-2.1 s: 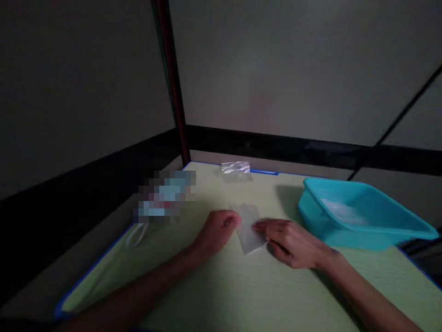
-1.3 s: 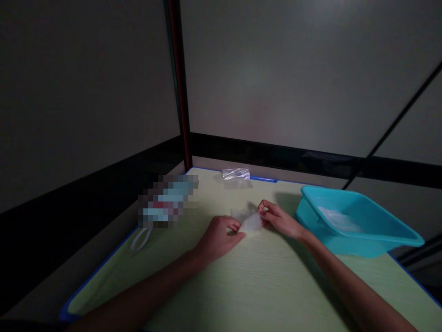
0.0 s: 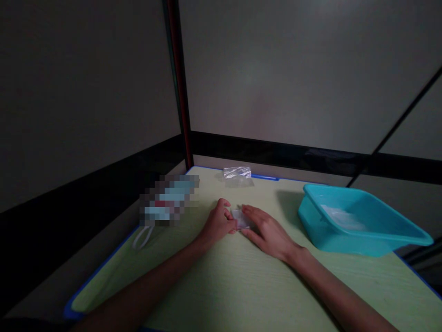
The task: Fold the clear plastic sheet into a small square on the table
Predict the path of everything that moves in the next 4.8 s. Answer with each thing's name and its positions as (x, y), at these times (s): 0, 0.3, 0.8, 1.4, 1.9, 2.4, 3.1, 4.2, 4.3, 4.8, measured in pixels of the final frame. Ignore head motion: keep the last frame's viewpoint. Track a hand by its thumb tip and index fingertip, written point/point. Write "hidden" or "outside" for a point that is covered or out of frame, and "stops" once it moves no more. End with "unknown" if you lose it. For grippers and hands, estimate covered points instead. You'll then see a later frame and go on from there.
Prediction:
folded clear plastic sheet: (240, 218) (238, 219) (241, 220) (244, 225) (244, 226) (244, 226) (243, 224) stops
left hand: (236, 222)/(231, 208) (236, 222)/(232, 208) (235, 223)/(241, 212) (250, 240)/(246, 216) (251, 242)/(247, 217) (251, 242)/(247, 217) (252, 244)/(247, 217) (250, 242)/(245, 213) (251, 242)/(245, 213) unknown
right hand: (244, 230)/(241, 211) (237, 243)/(237, 213) (238, 241)/(241, 208) unknown

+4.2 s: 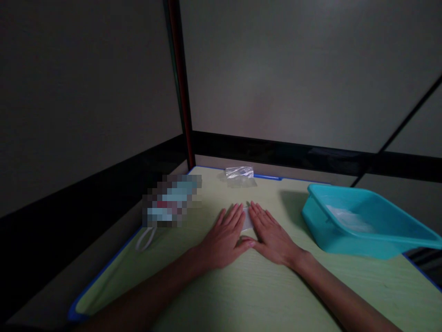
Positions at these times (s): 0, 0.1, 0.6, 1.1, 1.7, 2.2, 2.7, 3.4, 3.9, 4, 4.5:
right hand: (245, 241)/(247, 210) (245, 241)/(247, 209) (243, 243)/(246, 211) (243, 243)/(244, 212) (243, 245)/(244, 213) (245, 243)/(244, 212) (246, 239)/(245, 209) (245, 242)/(245, 212) (256, 233)/(251, 219) (258, 230)/(254, 226) (258, 224)/(253, 224)

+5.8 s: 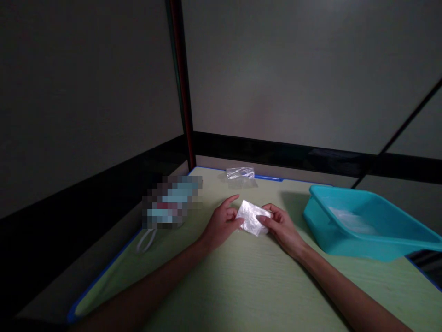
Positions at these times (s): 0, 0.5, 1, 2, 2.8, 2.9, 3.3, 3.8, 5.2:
folded clear plastic sheet: (253, 218) (262, 205) (245, 223) (242, 232) (250, 222) (250, 219) (272, 191) (376, 180) (357, 217)
left hand: (245, 220)/(240, 196) (245, 217)/(239, 201) (240, 210)/(252, 209) (243, 215)/(252, 209) (249, 226)/(254, 216) (250, 226)/(254, 216) (255, 205)/(263, 214) (313, 203)/(308, 204) (334, 217)/(325, 220)
right hand: (260, 217)/(262, 216) (267, 209)/(271, 213) (252, 233)/(251, 232) (255, 222)/(246, 214) (256, 221)/(252, 207) (256, 220)/(253, 205) (278, 191)/(276, 176) (370, 176)/(359, 168) (371, 207)/(375, 203)

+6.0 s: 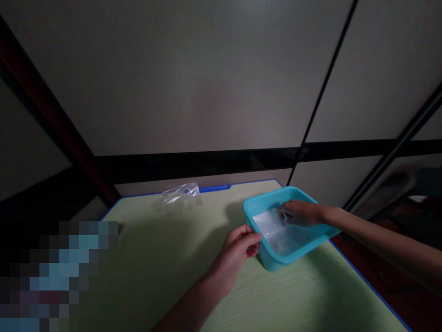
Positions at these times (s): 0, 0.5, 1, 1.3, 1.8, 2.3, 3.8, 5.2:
crinkled clear plastic sheet: (181, 196) (181, 196) (181, 196) (181, 196) (181, 198) (171, 208) (179, 292) (184, 263)
left hand: (263, 236)/(258, 240) (262, 240)/(257, 246) (187, 248)/(183, 251) (170, 251)/(168, 251) stops
right hand: (291, 217)/(284, 223) (290, 217)/(284, 219) (188, 236)/(190, 238) (181, 221)/(183, 212) (172, 219)/(186, 205) (177, 216)/(178, 218) (192, 280)/(204, 234) (203, 274)/(190, 268)

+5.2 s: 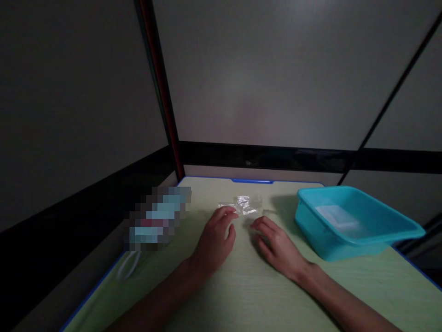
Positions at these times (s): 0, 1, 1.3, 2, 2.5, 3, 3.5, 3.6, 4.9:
crinkled clear plastic sheet: (243, 226) (246, 237) (248, 240) (245, 242) (242, 234) (240, 237) (245, 241) (246, 241) (245, 234)
left hand: (230, 226)/(240, 217) (255, 274)/(257, 240) (253, 275)/(255, 231) unknown
right hand: (259, 237)/(249, 230) (250, 248)/(246, 225) (251, 253)/(252, 224) (262, 233)/(268, 211) (263, 230)/(267, 211) (277, 214)/(270, 207) (261, 233)/(263, 213) (262, 234)/(263, 214) (267, 245)/(267, 219)

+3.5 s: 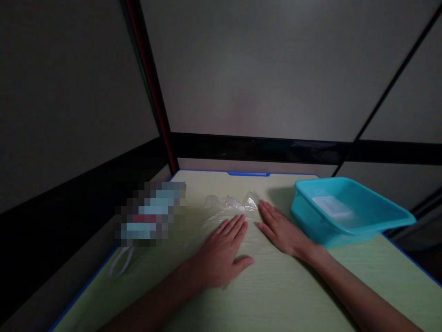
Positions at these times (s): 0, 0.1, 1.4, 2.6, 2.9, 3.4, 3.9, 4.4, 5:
crinkled clear plastic sheet: (242, 234) (242, 234) (241, 227) (247, 243) (246, 245) (247, 243) (246, 244) (245, 239) (243, 237)
left hand: (251, 263)/(250, 226) (247, 262)/(248, 225) (264, 239)/(265, 219) (244, 256)/(246, 226) (239, 237)/(234, 214) (240, 241)/(235, 216) (241, 241)/(236, 215) (235, 233)/(227, 210) (223, 223)/(209, 208)
right hand: (257, 226)/(259, 206) (258, 227)/(259, 206) (263, 238)/(263, 212) (265, 223)/(257, 212) (238, 198)/(233, 192) (243, 189)/(244, 191) (229, 210)/(222, 201) (237, 205)/(232, 193) unknown

